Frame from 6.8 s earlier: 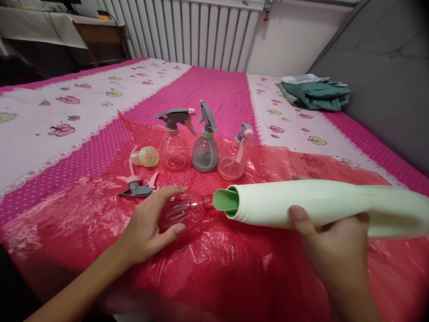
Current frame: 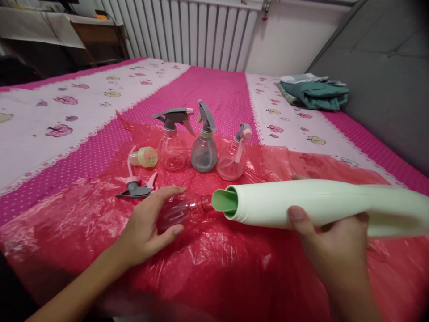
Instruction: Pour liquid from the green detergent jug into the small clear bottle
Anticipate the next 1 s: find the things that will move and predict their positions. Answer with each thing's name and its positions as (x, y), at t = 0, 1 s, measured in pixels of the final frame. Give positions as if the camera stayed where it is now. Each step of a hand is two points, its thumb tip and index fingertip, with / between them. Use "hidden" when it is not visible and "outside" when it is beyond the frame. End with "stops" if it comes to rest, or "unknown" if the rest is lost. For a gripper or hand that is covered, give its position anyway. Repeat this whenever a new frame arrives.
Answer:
right hand: (287, 205)/(298, 198) (289, 212)/(307, 184)

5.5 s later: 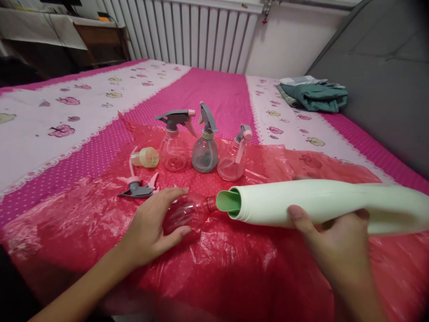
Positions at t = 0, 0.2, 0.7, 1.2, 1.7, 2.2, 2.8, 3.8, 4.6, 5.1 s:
right hand: (289, 203)/(300, 192) (290, 202)/(299, 194) (286, 204)/(301, 188) (277, 214)/(293, 204) (290, 218)/(291, 204) (287, 216)/(292, 197) (279, 215)/(291, 196) (279, 216)/(291, 189) stops

